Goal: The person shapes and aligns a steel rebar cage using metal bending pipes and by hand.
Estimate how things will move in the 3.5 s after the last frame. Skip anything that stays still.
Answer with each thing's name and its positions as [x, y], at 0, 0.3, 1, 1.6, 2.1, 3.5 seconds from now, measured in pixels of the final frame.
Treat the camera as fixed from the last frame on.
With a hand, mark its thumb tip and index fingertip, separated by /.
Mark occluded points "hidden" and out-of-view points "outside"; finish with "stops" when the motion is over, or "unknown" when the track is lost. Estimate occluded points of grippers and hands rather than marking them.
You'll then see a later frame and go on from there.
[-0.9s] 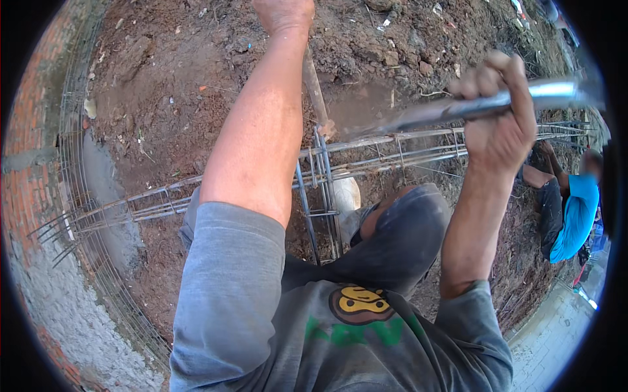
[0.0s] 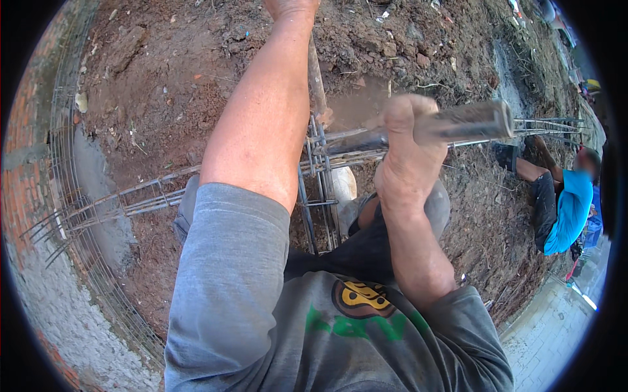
shiny steel bending pipe: [427, 128] [427, 131] [433, 138] [420, 199] [415, 179] [406, 214]
rusty brown bending pipe: [316, 73] [316, 76] [317, 75] [314, 74] [313, 65] [329, 51]
left hand: outside outside outside outside outside [338, 28]/[325, 33]
right hand: [394, 101]/[391, 111] [441, 87]/[418, 97] [500, 108]/[480, 111] [462, 221]/[464, 190] [501, 243]/[459, 224] [390, 248]/[386, 229]

